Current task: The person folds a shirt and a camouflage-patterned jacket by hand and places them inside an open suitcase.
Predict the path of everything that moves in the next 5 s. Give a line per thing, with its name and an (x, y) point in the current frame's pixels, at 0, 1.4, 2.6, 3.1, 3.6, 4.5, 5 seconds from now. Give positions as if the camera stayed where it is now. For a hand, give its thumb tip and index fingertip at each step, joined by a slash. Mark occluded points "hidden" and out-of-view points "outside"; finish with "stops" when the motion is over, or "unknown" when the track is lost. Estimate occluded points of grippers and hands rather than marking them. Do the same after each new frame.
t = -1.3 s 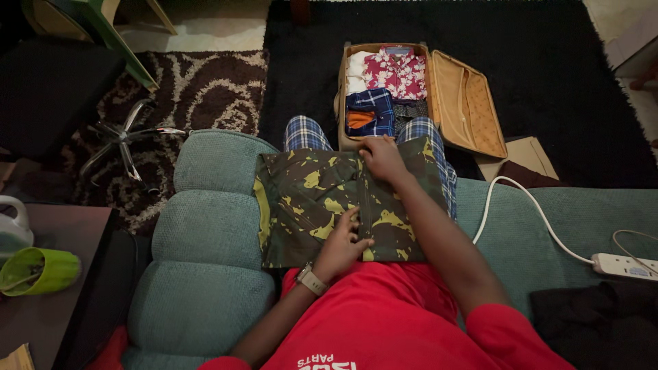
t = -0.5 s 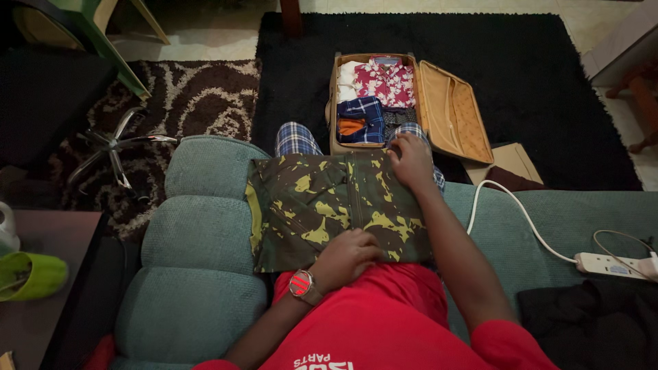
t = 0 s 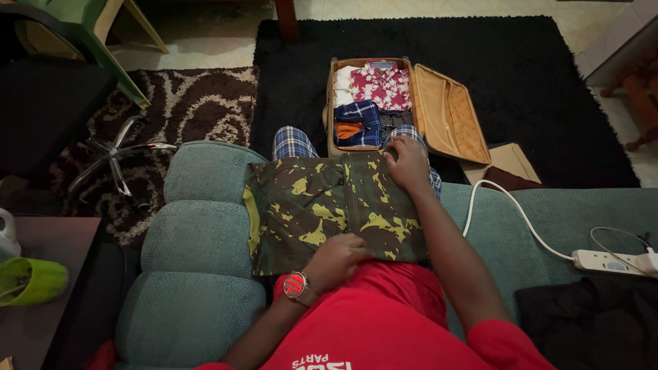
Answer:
left hand: (356, 262)/(371, 256) (357, 256)/(361, 250) (344, 251)/(353, 247) (347, 251)/(351, 255) (360, 275)/(366, 260) (420, 274)/(428, 256) (425, 279)/(427, 256)
right hand: (385, 155)/(389, 146) (385, 153)/(390, 145) (385, 153)/(389, 145) (385, 153)/(389, 145) (386, 151)/(390, 144) (396, 142)/(412, 127) (396, 130)/(413, 120)

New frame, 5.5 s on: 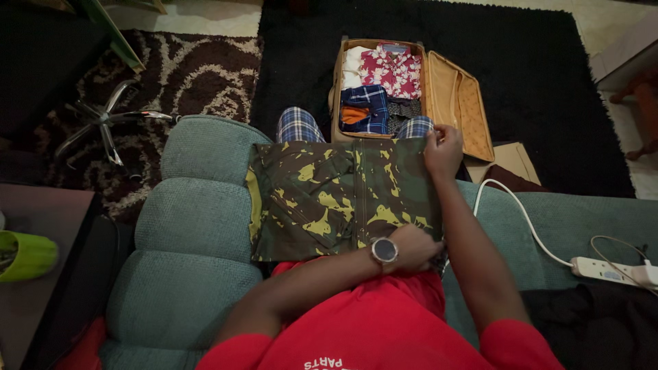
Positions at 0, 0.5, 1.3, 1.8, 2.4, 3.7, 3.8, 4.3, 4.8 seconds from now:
camouflage T-shirt: (345, 198) (341, 198) (340, 197) (339, 199) (300, 198) (296, 197) (294, 198) (295, 202) (293, 196)
left hand: (427, 266)/(429, 249) (431, 265)/(434, 252) (429, 254)/(458, 229) (434, 250)/(444, 247) (342, 254)/(352, 250) (276, 249)/(250, 255) (271, 246)/(248, 251) (274, 257)/(251, 258) (273, 257)/(253, 252)
right hand: (430, 132)/(435, 129) (415, 141)/(431, 152) (410, 143)/(426, 155) (407, 130)/(408, 136) (335, 109)/(347, 113) (326, 172)/(337, 161) (328, 179)/(339, 167) (322, 208)/(336, 183) (324, 224)/(345, 191)

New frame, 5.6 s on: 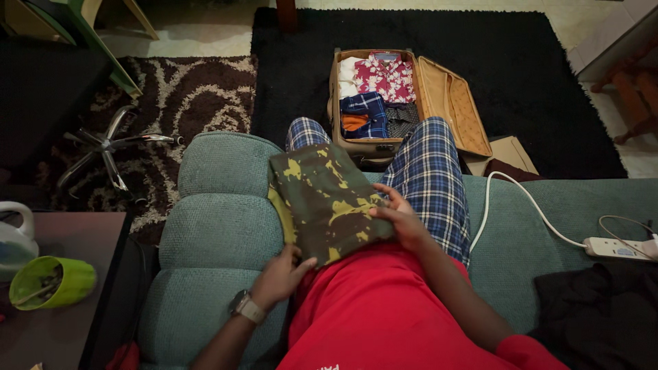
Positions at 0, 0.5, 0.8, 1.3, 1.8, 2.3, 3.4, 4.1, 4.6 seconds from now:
camouflage T-shirt: (326, 205) (325, 204) (326, 197) (327, 196) (328, 195) (326, 194) (324, 192) stops
left hand: (313, 260)/(297, 256) (305, 245)/(302, 253) (304, 242)/(306, 242) (303, 244)/(302, 244) (306, 248)/(304, 243) (305, 246)/(306, 244) (307, 232)/(313, 225) (307, 240)/(295, 217) (276, 178)/(290, 170)
right hand: (371, 212)/(372, 187) (367, 214)/(376, 187) (329, 269)/(317, 232) (325, 262)/(314, 244) (328, 260)/(315, 245) (323, 248)/(312, 237) (319, 247)/(311, 228) (338, 235)/(321, 228) (348, 238)/(330, 233)

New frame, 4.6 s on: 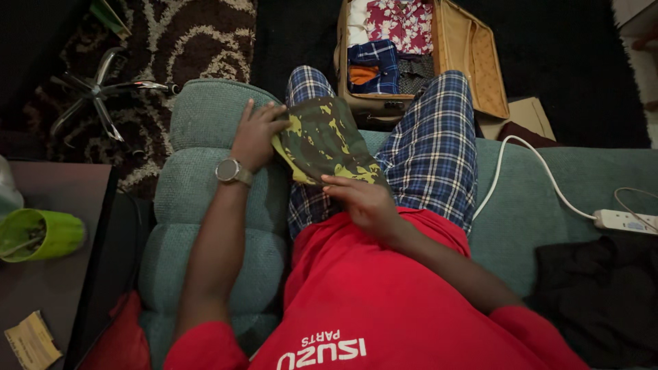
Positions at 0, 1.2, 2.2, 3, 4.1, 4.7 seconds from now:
camouflage T-shirt: (326, 146) (333, 175) (333, 176) (334, 130) (324, 159) (325, 152)
left hand: (276, 134)/(290, 126) (285, 130)/(283, 122) (273, 128)/(274, 128) (222, 116)/(215, 105) (279, 132)/(271, 126) (267, 121)/(257, 115)
right hand: (349, 198)/(329, 191) (381, 128)/(379, 123) (382, 132)/(385, 125) (441, 93)/(449, 85) (361, 129)/(363, 122) (373, 124)/(372, 108)

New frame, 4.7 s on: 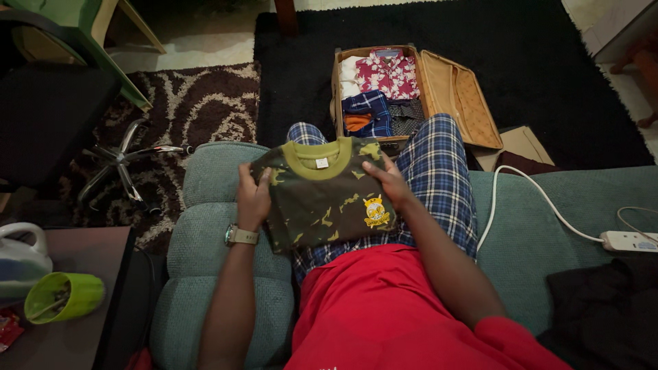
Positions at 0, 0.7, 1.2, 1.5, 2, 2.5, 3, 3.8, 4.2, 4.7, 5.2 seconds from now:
camouflage T-shirt: (325, 194) (334, 199) (351, 193) (370, 183) (407, 126) (494, 43) (430, 102) (436, 98) (450, 83) (437, 87) (417, 104)
left hand: (269, 170)/(259, 165) (302, 190)/(283, 176) (316, 178)/(304, 155) (340, 158)/(357, 127) (402, 78)/(422, 61) outside (434, 38)/(446, 7) (398, 95)/(390, 99) (422, 73)/(405, 62) (398, 96)/(422, 75) (393, 117)/(414, 98)
right hand: (367, 165)/(366, 150) (366, 188)/(367, 172) (380, 186)/(384, 159) (396, 176)/(400, 155) (433, 112)/(433, 102) (484, 73)/(478, 65) (433, 96)/(422, 93) (444, 92)/(433, 92) (443, 95)/(432, 98) (418, 121)/(413, 104) (408, 131)/(400, 118)

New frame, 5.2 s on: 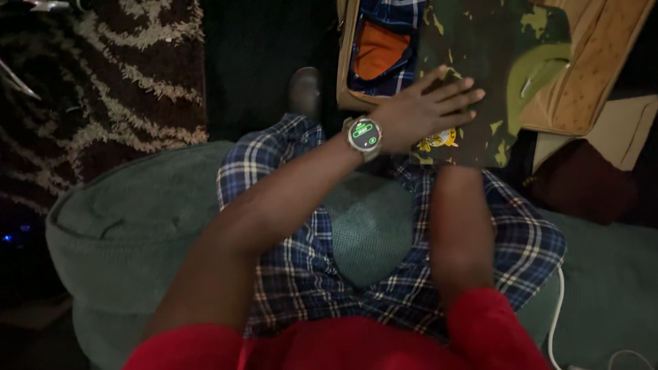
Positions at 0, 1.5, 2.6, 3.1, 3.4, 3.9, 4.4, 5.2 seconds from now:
camouflage T-shirt: (488, 77) (438, 61) (447, 32) (479, 2) stops
folded maroon garment: (584, 182) (584, 182) (584, 182) (565, 171) (553, 170) (550, 185) (629, 167) (346, 21)
left hand: (419, 123)/(481, 110) (402, 114)/(431, 90) (423, 126)/(440, 99) (476, 112)/(496, 93) (548, 76)/(565, 63) (486, 110)/(503, 102) (469, 79)/(460, 89) (327, 27)/outside
right hand: (449, 88)/(446, 56) (462, 83)/(468, 79) (559, 81)/(568, 85) (518, 144)/(568, 163) (506, 163)/(555, 167) (526, 169)/(551, 182) (614, 199)/outside (341, 88)/(332, 55)

